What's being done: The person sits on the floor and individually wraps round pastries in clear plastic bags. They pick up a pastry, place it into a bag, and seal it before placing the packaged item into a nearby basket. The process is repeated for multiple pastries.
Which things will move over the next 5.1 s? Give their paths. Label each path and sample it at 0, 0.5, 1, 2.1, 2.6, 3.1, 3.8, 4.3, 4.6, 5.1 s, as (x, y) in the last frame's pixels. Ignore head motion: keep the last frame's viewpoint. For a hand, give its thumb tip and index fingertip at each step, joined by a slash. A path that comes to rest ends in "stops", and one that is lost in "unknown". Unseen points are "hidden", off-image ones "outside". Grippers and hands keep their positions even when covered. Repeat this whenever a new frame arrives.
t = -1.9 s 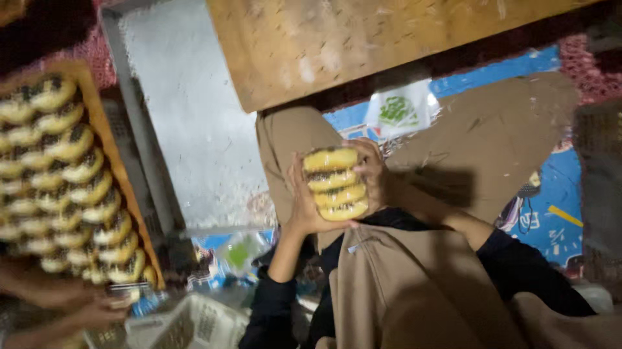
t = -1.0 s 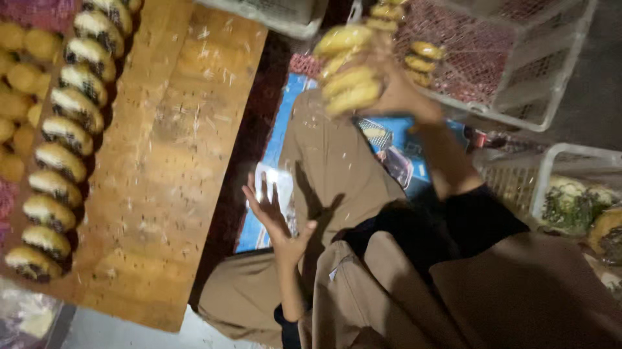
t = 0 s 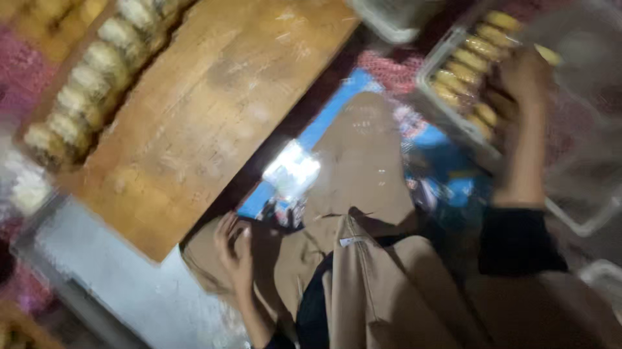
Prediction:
chocolate and cheese donut: (49, 147) hidden hidden hidden (187, 222) (205, 205) (255, 216) (236, 229) (229, 245) (241, 234)
clear plastic bag with green logo: (292, 170) (286, 173) (278, 174) (174, 262) (188, 217) (204, 202) (263, 213) (243, 222) (235, 239) (242, 233)
left hand: (247, 230)/(232, 218) (232, 272)/(224, 264) (271, 186)/(251, 176) (137, 288)/(140, 271) (167, 236)/(159, 219) (212, 206)/(199, 178) (251, 231)/(228, 212) (240, 259)/(230, 258) (224, 266)/(216, 262) (226, 248)/(228, 253)
right hand: (491, 55)/(498, 53) (277, 162)/(284, 150) (293, 179)/(285, 176) unknown

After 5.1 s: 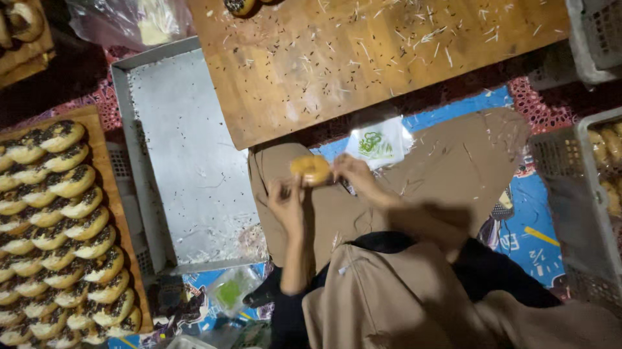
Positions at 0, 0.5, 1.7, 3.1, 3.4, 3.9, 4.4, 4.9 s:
chocolate and cheese donut: (310, 171) (336, 146) (328, 143) (328, 143) (328, 143) (328, 143) (328, 143) hidden
chocolate and cheese donut: (240, 5) (240, 5) outside (376, 182) (386, 138) (321, 162) (305, 186) (333, 141)
clear plastic bag with green logo: (310, 171) (336, 146) (328, 143) (328, 143) (328, 143) (328, 143) (328, 143) hidden
clear plastic bag with green logo: (375, 143) (370, 144) (230, 136) (375, 181) (385, 142) (322, 159) (305, 186) (333, 141)
left hand: (296, 174)/(294, 179) (330, 131)/(327, 129) (201, 134)/(206, 129) (356, 134)/(360, 126) (370, 156)/(366, 151) (291, 134)/(297, 135) (291, 198)/(291, 202) (334, 150)/(321, 133)
right hand: (334, 164)/(337, 167) (369, 129)/(373, 130) (255, 18)/outside (373, 151)/(368, 132) (379, 157)/(376, 145) (387, 142)/(380, 106) (335, 181)/(334, 187) (362, 111)/(360, 87)

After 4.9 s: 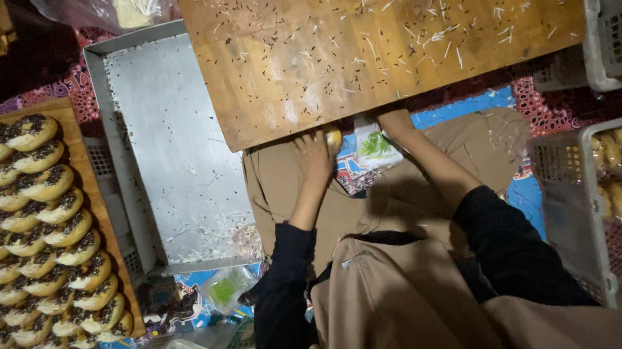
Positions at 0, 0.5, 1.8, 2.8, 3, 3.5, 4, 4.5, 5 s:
chocolate and cheese donut: hidden hidden (320, 114) (380, 180) (411, 190) (359, 196) (306, 171) (316, 143) (329, 140)
clear plastic bag with green logo: (375, 142) (393, 144) (287, 100) (377, 177) (405, 181) (355, 190) (306, 170) (316, 143) (329, 140)
left hand: (331, 147)/(318, 129) (402, 146)/(390, 140) (267, 97)/(270, 82) (353, 119)/(355, 106) (378, 143)/(374, 135) (341, 180)/(339, 174) (291, 176)/(290, 183) (303, 142)/(297, 139) (344, 151)/(328, 126)
right hand: (363, 107)/(361, 82) (401, 162)/(396, 160) (333, 125)/(348, 88) (385, 146)/(376, 134) (408, 135)/(403, 118) (411, 141)/(408, 127) (326, 164)/(328, 171) (415, 123)/(419, 117) (372, 131)/(374, 128)

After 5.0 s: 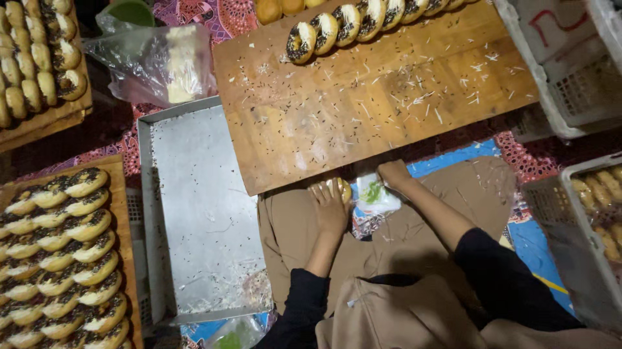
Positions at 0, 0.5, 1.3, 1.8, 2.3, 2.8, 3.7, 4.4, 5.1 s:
chocolate and cheese donut: (301, 43) (301, 43) (300, 40) (325, 104) (344, 169) (356, 179) (352, 207) (318, 237) (342, 188)
clear plastic bag with green logo: (375, 192) (415, 187) (248, 175) (271, 155) (337, 167) (353, 179) (351, 208) (318, 237) (342, 188)
left hand: (351, 201)/(336, 178) (421, 177)/(414, 169) (228, 175)/(232, 170) (250, 158)/(262, 142) (308, 168)/(315, 137) (352, 182)/(345, 153) (351, 216)/(347, 205) (308, 246)/(306, 255) (349, 186)/(335, 178)
right hand: (376, 183)/(378, 180) (427, 201)/(417, 191) (304, 69)/(296, 16) (336, 124)/(334, 91) (351, 191)/(367, 156) (380, 176)/(380, 164) (423, 180)/(416, 164) (337, 247)/(341, 251) (346, 196)/(353, 192)

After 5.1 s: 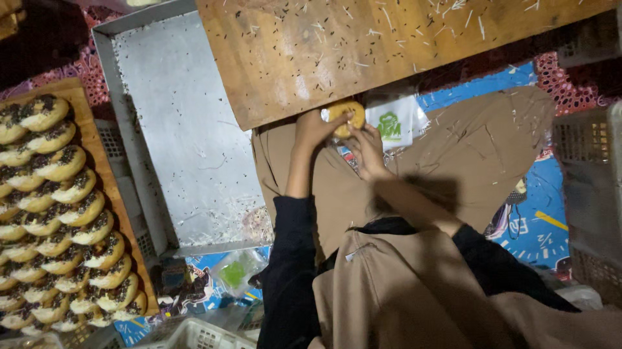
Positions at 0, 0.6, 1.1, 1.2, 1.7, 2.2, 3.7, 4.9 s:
chocolate and cheese donut: hidden hidden (330, 229) (325, 222) (345, 183) hidden hidden hidden
chocolate and cheese donut: hidden hidden (323, 217) (318, 211) (342, 169) hidden hidden hidden
chocolate and cheese donut: hidden hidden (316, 205) (310, 199) (346, 153) hidden hidden hidden
chocolate and cheese donut: (346, 117) (357, 136) (311, 184) (305, 180) (331, 131) outside hidden hidden
clear plastic bag with green logo: hidden hidden (330, 229) (325, 222) (345, 183) hidden hidden hidden
clear plastic bag with green logo: hidden hidden (323, 217) (318, 211) (342, 169) hidden hidden hidden
clear plastic bag with green logo: hidden hidden (316, 205) (310, 199) (346, 153) hidden hidden hidden
clear plastic bag with green logo: (346, 117) (357, 136) (311, 184) (305, 180) (331, 131) outside hidden hidden
clear plastic bag with green logo: (391, 124) (391, 124) (391, 124) (391, 124) (391, 124) (391, 124) (381, 122) (259, 123)
left hand: (355, 115)/(338, 105) (370, 127)/(351, 116) (338, 247)/(284, 188) (320, 235)/(285, 183) (346, 198)/(316, 137) (362, 155)/(353, 117) (336, 169)/(334, 156) (235, 128)/(236, 113)
right hand: (350, 126)/(358, 122) (359, 134)/(348, 125) (337, 229)/(313, 171) (326, 225)/(303, 189) (348, 201)/(341, 159) (621, 216)/outside (384, 105)/(385, 105) outside

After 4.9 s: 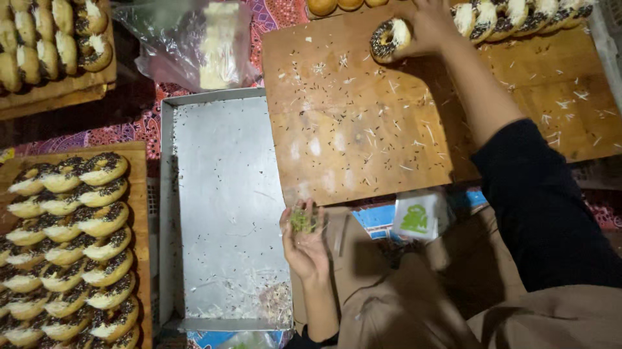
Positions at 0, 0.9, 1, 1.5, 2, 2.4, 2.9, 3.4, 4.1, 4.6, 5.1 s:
chocolate and cheese donut: (391, 41) (420, 222) (421, 218) (409, 216) (447, 252) (502, 260) (417, 298) (346, 255) (371, 211) (375, 207) (375, 207)
chocolate and cheese donut: (461, 21) (461, 21) (461, 21) (461, 21) (461, 21) (461, 21) (461, 21) hidden hidden hidden (426, 35)
clear plastic bag with green logo: (309, 222) (372, 196) (377, 196) (401, 210) (441, 249) (494, 256) (411, 292) (345, 254) (371, 211) (375, 207) (375, 207)
clear plastic bag with green logo: (416, 217) (416, 217) (416, 217) (416, 217) (416, 217) (416, 217) (416, 217) (416, 217) (418, 222) (448, 217) (324, 236)
left hand: (286, 224)/(287, 207) (378, 203)/(366, 170) (388, 204)/(396, 166) (421, 223)/(423, 182) (415, 218)/(420, 202) (485, 292)/(492, 286) (394, 297)/(388, 295) (333, 264)/(331, 268) (398, 216)/(389, 198) (437, 218)/(427, 195) (297, 230)/(310, 212)
right hand: (385, 65)/(394, 12) (403, 235)/(430, 199) (403, 234)/(435, 200) (427, 234)/(437, 197) (457, 270)/(453, 259) (497, 279)/(495, 264) (486, 217)/(486, 183) (360, 258)/(362, 263) (431, 218)/(427, 214) (437, 237)/(452, 193) (418, 68)/(425, 8)

